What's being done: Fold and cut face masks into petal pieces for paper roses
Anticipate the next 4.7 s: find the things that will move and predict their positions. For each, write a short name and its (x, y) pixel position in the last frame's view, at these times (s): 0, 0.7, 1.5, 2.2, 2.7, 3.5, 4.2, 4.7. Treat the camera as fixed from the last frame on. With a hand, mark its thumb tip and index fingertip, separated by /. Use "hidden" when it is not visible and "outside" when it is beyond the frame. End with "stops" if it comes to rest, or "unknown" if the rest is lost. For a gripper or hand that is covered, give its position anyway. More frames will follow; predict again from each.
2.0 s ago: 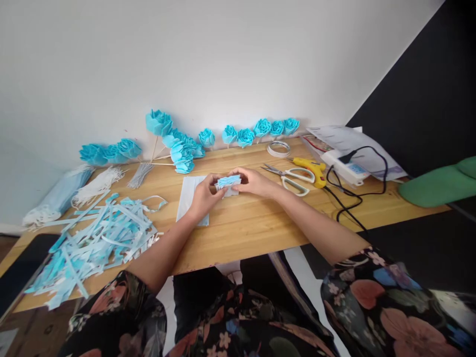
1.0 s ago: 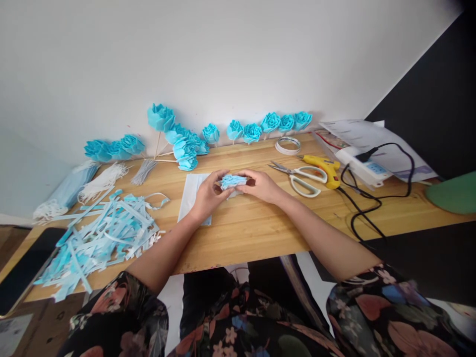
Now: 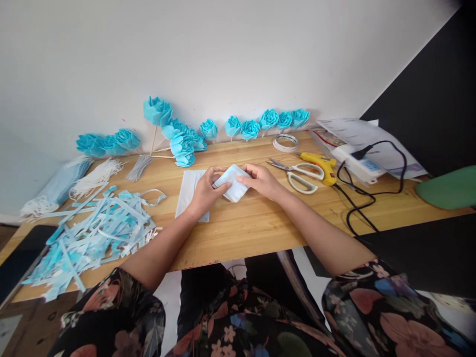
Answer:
light blue pleated face mask: (189, 191) (189, 191) (189, 191) (189, 191) (211, 188) (211, 180) (221, 184) (206, 157)
left hand: (233, 183)/(227, 173) (232, 192)/(239, 194) (235, 191)/(239, 190) (196, 173)/(190, 175) (206, 166)/(204, 168) (202, 160)/(200, 166) (223, 188)/(224, 183) (207, 163)/(208, 162)
right hand: (237, 179)/(237, 179) (245, 168)/(238, 161) (250, 174)/(244, 174) (241, 179)/(237, 178) (233, 168)/(230, 153) (225, 170)/(226, 169) (231, 155)/(236, 162) (223, 160)/(230, 165)

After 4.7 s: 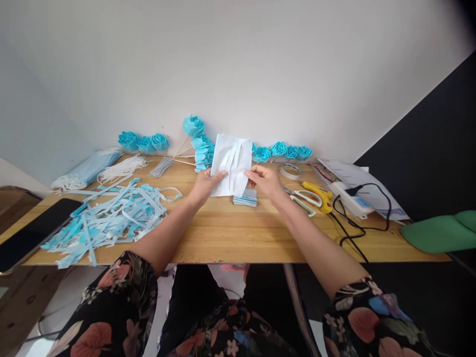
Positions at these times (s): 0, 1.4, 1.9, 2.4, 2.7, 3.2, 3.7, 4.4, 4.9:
light blue pleated face mask: (231, 167) (248, 181) (245, 175) (247, 172) (239, 178) (240, 185) (240, 185) (240, 188) (238, 188)
left hand: (230, 172)/(227, 172) (234, 179)/(226, 193) (236, 179)/(235, 186) (230, 173)/(236, 180) (228, 170)/(230, 173) (228, 170)/(228, 182) (229, 172)/(231, 180) (235, 179)/(233, 183) (230, 173)/(229, 182)
right hand: (244, 172)/(246, 178) (254, 171)/(250, 162) (256, 166)/(254, 177) unknown

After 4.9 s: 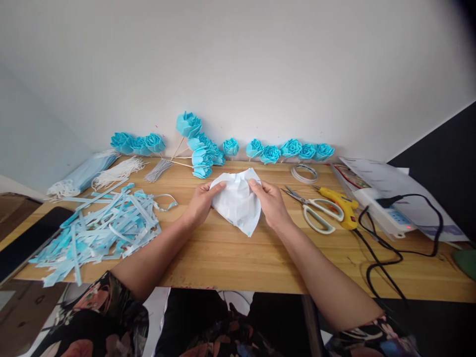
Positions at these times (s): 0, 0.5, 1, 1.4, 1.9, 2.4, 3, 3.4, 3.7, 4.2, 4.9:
left hand: (227, 183)/(228, 191) (227, 183)/(227, 191) (236, 191)/(232, 195) (230, 186)/(229, 191) (236, 190)/(232, 192) (229, 186)/(228, 186) (237, 193)/(234, 189) (235, 191)/(233, 188) (235, 192)/(234, 188) (232, 186)/(231, 188) (226, 181)/(228, 187)
right hand: (250, 181)/(251, 194) (249, 182)/(247, 193) (242, 189)/(246, 197) (245, 185)/(248, 195) (245, 185)/(248, 198) (245, 184)/(245, 195) (243, 187)/(250, 199) (247, 184)/(254, 197) (245, 185)/(250, 197) (247, 185)/(250, 195) (244, 188)/(247, 197)

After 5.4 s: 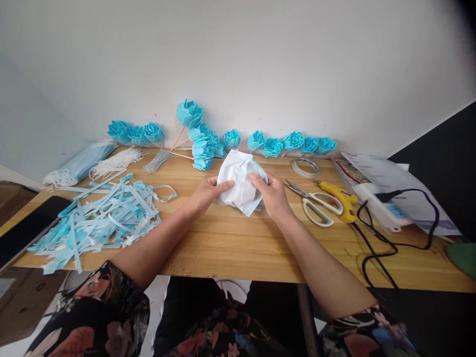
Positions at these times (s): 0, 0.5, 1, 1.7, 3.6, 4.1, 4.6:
light blue pleated face mask: (241, 182) (239, 177) (235, 173) (239, 162) (243, 189) stops
left hand: (236, 181)/(234, 186) (226, 171)/(226, 183) (228, 174)/(228, 178) (233, 177)/(228, 184) (224, 169)/(227, 175) stops

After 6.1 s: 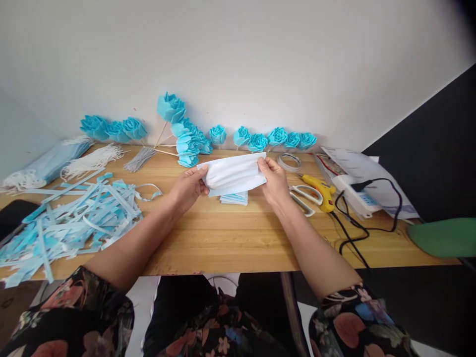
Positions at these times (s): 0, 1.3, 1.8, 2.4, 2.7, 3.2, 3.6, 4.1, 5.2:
light blue pleated face mask: (235, 175) (232, 167) (230, 165) (232, 182) (227, 185) (225, 177) (225, 193) (221, 186) (218, 185)
white-handled scissors: (302, 197) (302, 197) (302, 197) (302, 197) (302, 197) (302, 197) (302, 197) (302, 197) (293, 192)
left hand: (213, 165)/(213, 172) (210, 167)/(209, 166) (209, 167)/(207, 165) (214, 170)/(211, 173) (210, 166)/(209, 168) (223, 181)/(227, 170) (225, 186)/(228, 182) (218, 175)/(219, 179) (219, 177)/(217, 176)
right hand: (259, 158)/(257, 163) (257, 160)/(257, 161) (257, 161)/(257, 161) (249, 170)/(243, 169) (239, 179)/(238, 181) (243, 171)/(243, 176) (237, 180)/(241, 189) (237, 179)/(246, 192) (296, 197)/(291, 186)

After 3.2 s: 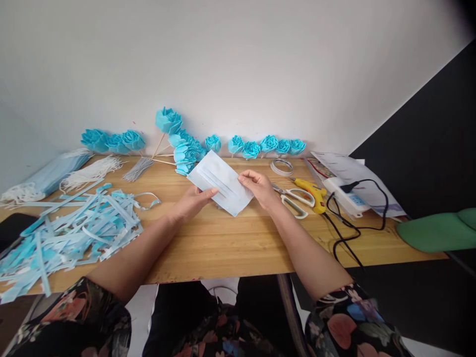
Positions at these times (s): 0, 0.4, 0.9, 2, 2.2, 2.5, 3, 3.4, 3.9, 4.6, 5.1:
light blue pleated face mask: (221, 183) (221, 198) (217, 192) (214, 191) (213, 192) (221, 197) (224, 206) (208, 189) (209, 195) stops
white-handled scissors: (293, 200) (293, 200) (293, 200) (288, 194) (289, 187) (279, 166) (253, 177) (262, 176) (253, 189) stops
left hand: (219, 187)/(223, 177) (221, 192)/(224, 188) (214, 182)/(215, 185) (215, 183)/(213, 182) (217, 179)/(214, 181) (228, 178)/(223, 184) (234, 195)/(230, 198) (214, 176)/(211, 181) (216, 183)/(212, 184) stops
right hand: (238, 177)/(238, 182) (232, 186)/(236, 194) (232, 185)/(241, 197) (289, 200)/(285, 190) (285, 190)/(285, 175) (276, 159)/(262, 157) (238, 183)/(241, 172) (247, 178)/(244, 174) (241, 194)/(235, 189) stops

